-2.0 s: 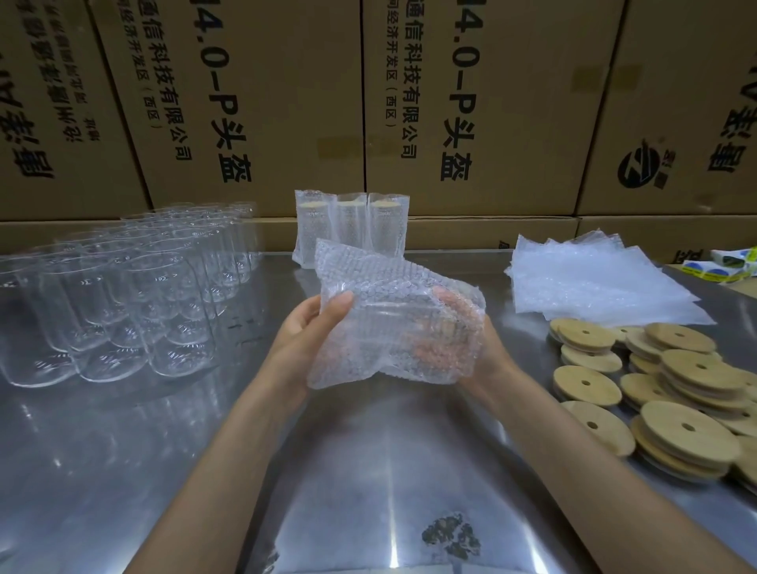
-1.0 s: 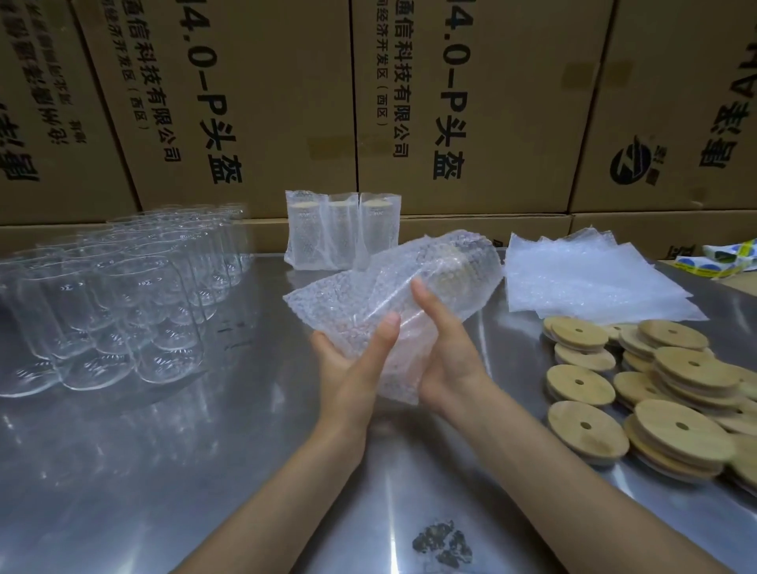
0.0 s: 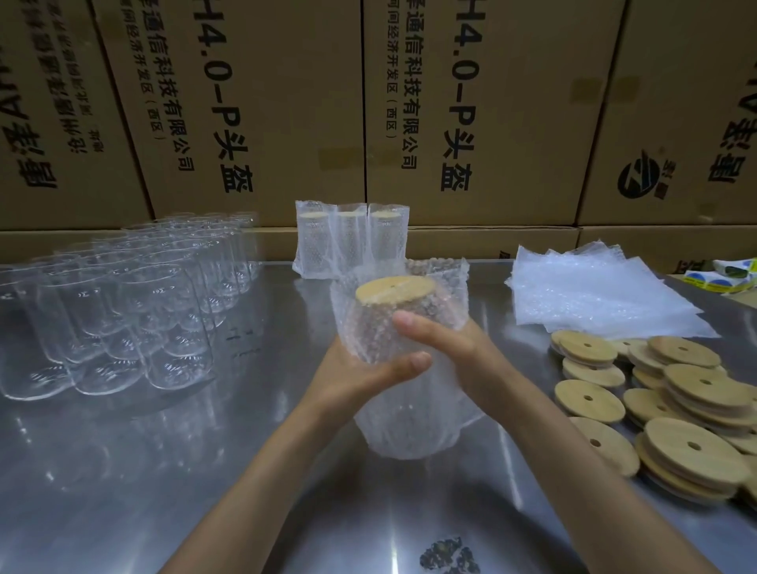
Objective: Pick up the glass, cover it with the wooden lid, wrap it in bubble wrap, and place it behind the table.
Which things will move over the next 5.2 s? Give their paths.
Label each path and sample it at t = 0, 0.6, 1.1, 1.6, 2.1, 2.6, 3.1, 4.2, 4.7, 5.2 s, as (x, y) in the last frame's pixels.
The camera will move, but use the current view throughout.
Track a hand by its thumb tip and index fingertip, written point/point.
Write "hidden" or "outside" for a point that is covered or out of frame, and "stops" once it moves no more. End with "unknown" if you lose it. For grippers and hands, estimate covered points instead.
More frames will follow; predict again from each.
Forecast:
bubble-wrapped glass with wooden lid: (402, 355) (395, 352) (384, 307) (464, 262) (450, 240) (424, 242) (417, 242) stops
left hand: (442, 365)/(416, 299) (429, 348)/(393, 293) (415, 311)/(384, 261) (397, 301)/(368, 274) (400, 326)/(391, 309) (395, 327)/(395, 311) (395, 326)/(393, 311) (389, 363)/(385, 354) (326, 341)/(295, 300) (207, 331)/(126, 340)
right hand: (395, 324)/(377, 293) (374, 309)/(363, 283) (356, 382)/(412, 290) (430, 280)/(484, 275) (430, 254)/(469, 249) (408, 255)/(440, 243) (400, 256)/(433, 242) (402, 337)/(398, 338) (405, 367)/(398, 370) (401, 369)/(394, 373)

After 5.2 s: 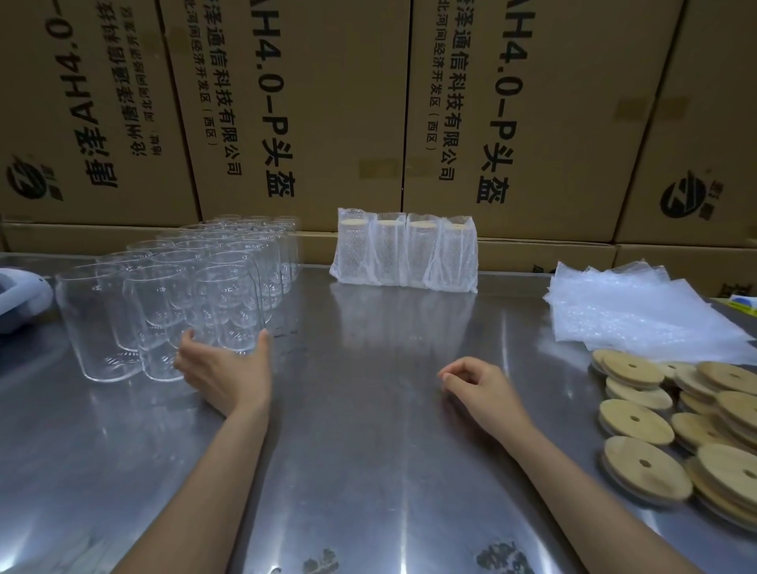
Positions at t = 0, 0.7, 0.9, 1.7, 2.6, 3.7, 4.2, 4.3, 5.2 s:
clear drinking glass: (227, 320) (408, 332) (434, 329) (444, 341) (446, 342) (449, 345) (449, 344) (449, 343) (456, 345)
round wooden lid: (630, 368) (630, 368) (630, 368) (645, 372) (521, 371) (462, 286) (465, 288) stops
left hand: (263, 329)/(192, 333) (440, 362)/(391, 319) (467, 366)/(417, 323) (465, 379)/(423, 334) (469, 377)/(425, 332) (471, 380)/(431, 336) (474, 383)/(430, 340) (474, 382)/(431, 341) (476, 383)/(434, 335)
right hand: (444, 378)/(438, 381) (409, 357)/(431, 319) (420, 351)/(445, 315) (542, 355)/(586, 334) (509, 366)/(524, 360) (448, 301)/(448, 277) (450, 321)/(450, 283) (449, 321)/(449, 283) (584, 334)/(595, 331)

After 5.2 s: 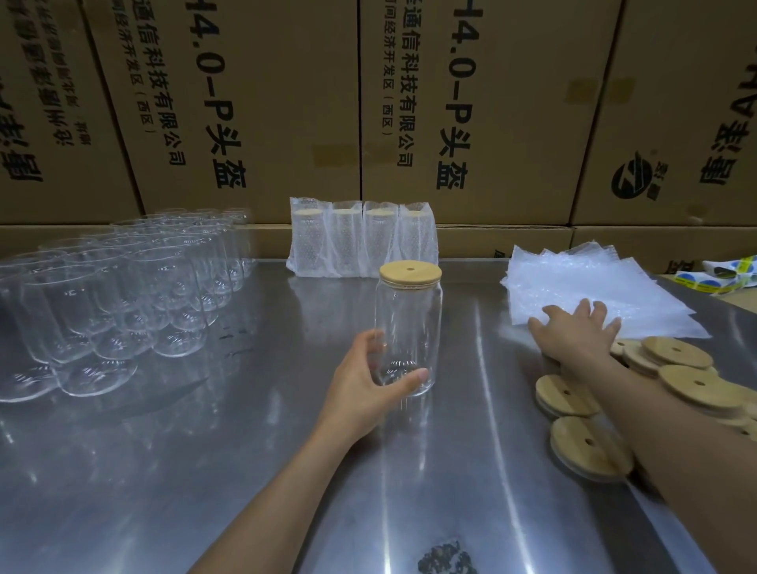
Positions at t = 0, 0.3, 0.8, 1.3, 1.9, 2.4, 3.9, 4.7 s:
clear drinking glass: (408, 335) (408, 333) (408, 334) (408, 334) (408, 334) (409, 334) (429, 333) (392, 343)
round wooden lid: (410, 273) (412, 272) (411, 272) (405, 268) (405, 268) (411, 272) (490, 318) (453, 324)
bubble wrap bag: (595, 291) (595, 292) (528, 254) (402, 249) (355, 307) (323, 348) (313, 371) (339, 363)
left hand: (426, 373)/(384, 327) (428, 372)/(385, 328) (428, 367)/(377, 319) (429, 338)/(390, 285) (320, 292)/(319, 321) (271, 357)/(261, 346) (356, 352)/(348, 367) (375, 310)/(371, 298)
right hand: (537, 317)/(548, 313) (555, 316)/(569, 329) (531, 233)/(534, 216) (397, 222)/(419, 211) (467, 260)/(463, 250) (396, 306)/(435, 254) (444, 310)/(479, 323) (409, 322)/(421, 323)

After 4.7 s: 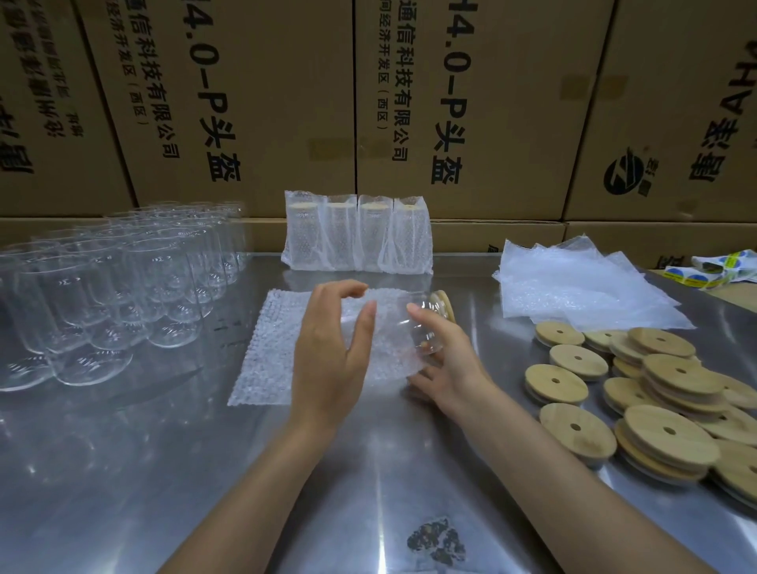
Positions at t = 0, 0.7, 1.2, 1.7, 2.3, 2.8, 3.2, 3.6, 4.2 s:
clear drinking glass: (384, 331) (385, 326) (379, 326) (380, 329) (388, 328) (351, 284) (396, 305) (432, 314) (411, 352)
round wooden lid: (444, 312) (452, 307) (439, 316) (441, 324) (450, 324) (389, 245) (444, 283) (486, 269) (405, 280)
bubble wrap bag: (331, 346) (368, 346) (371, 338) (376, 329) (385, 327) (345, 281) (390, 311) (421, 311) (407, 349)
left hand: (368, 299)/(364, 287) (302, 312)/(293, 313) (327, 307)/(340, 318) (336, 295)/(341, 299) (345, 298)/(357, 304) (312, 284)/(332, 279) (389, 316)/(343, 313) (438, 347)/(393, 306) (437, 362)/(428, 307)
right hand: (402, 311)/(414, 314) (407, 307)/(418, 313) (407, 313)/(402, 309) (404, 308)/(385, 305) (418, 304)/(402, 301) (453, 278)/(438, 296) (380, 297)/(336, 313) (470, 261)/(431, 263) (386, 320)/(378, 291)

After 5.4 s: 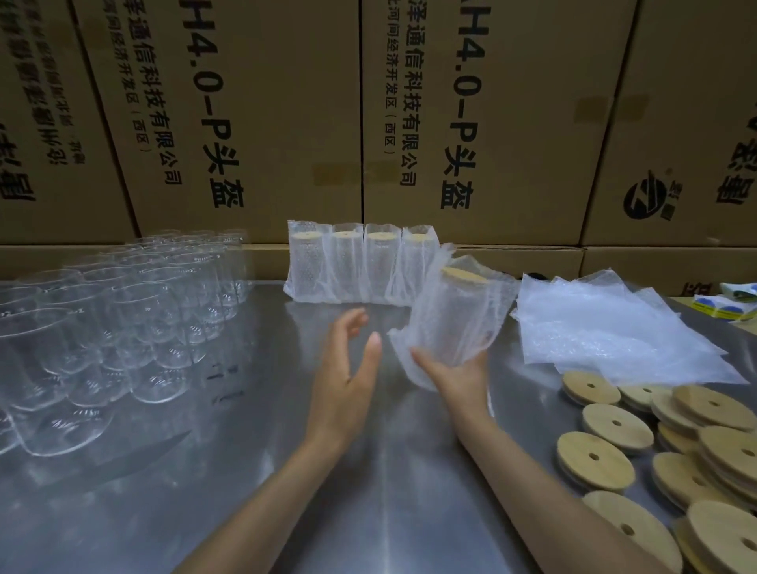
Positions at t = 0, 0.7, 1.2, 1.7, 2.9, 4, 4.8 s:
clear drinking glass: (455, 323) (480, 271) (460, 270) (457, 269) (451, 267) (456, 281) (456, 281)
round wooden lid: (466, 276) (484, 240) (463, 239) stops
bubble wrap bag: (455, 321) (479, 268) (460, 268) (458, 268) (452, 266) (456, 279) (456, 279)
left hand: (384, 335)/(373, 310) (412, 388)/(415, 356) (411, 399)/(414, 393) (412, 392)/(418, 378) (408, 388)/(417, 365) (385, 407)/(383, 396) (102, 392)/outside
right hand: (409, 351)/(458, 328) (459, 288)/(499, 281) (441, 286)/(478, 272) (438, 287)/(474, 276) (418, 296)/(471, 267) (420, 378)/(415, 381) (407, 433)/(401, 441)

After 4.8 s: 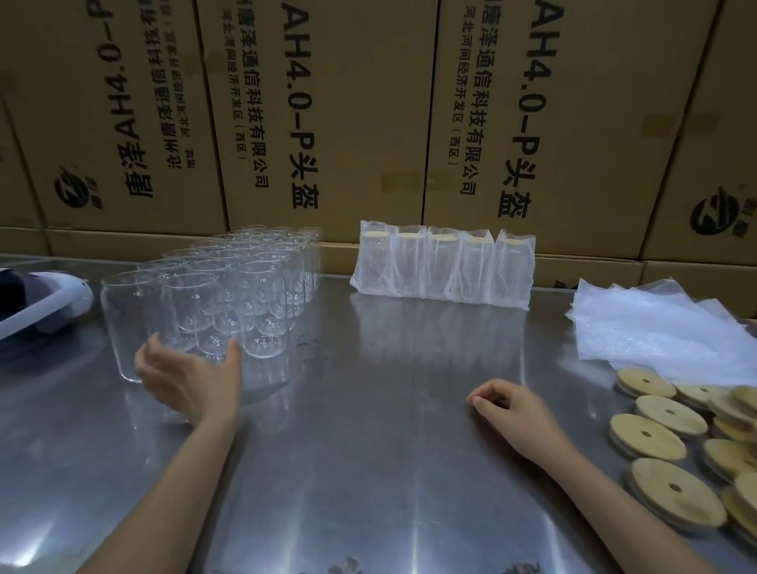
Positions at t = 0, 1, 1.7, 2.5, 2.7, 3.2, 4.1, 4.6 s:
clear drinking glass: (196, 334) (437, 350) (477, 358) (478, 361) (479, 361) (482, 364) stops
round wooden lid: (647, 436) (647, 436) (647, 436) (536, 400) (535, 401) (529, 283) (499, 308) (504, 311)
left hand: (234, 340)/(162, 340) (456, 383)/(413, 341) (485, 389)/(448, 347) (487, 393)/(451, 349) (488, 393)/(452, 349) (490, 391)/(457, 350) (496, 395)/(460, 352) (496, 397)/(459, 353)
right hand: (472, 400)/(468, 405) (444, 384)/(453, 340) (501, 342)/(500, 336) (515, 390)/(529, 362) (516, 400)/(524, 381) (490, 272)/(498, 258) (464, 328)/(471, 294) (474, 322)/(472, 298)

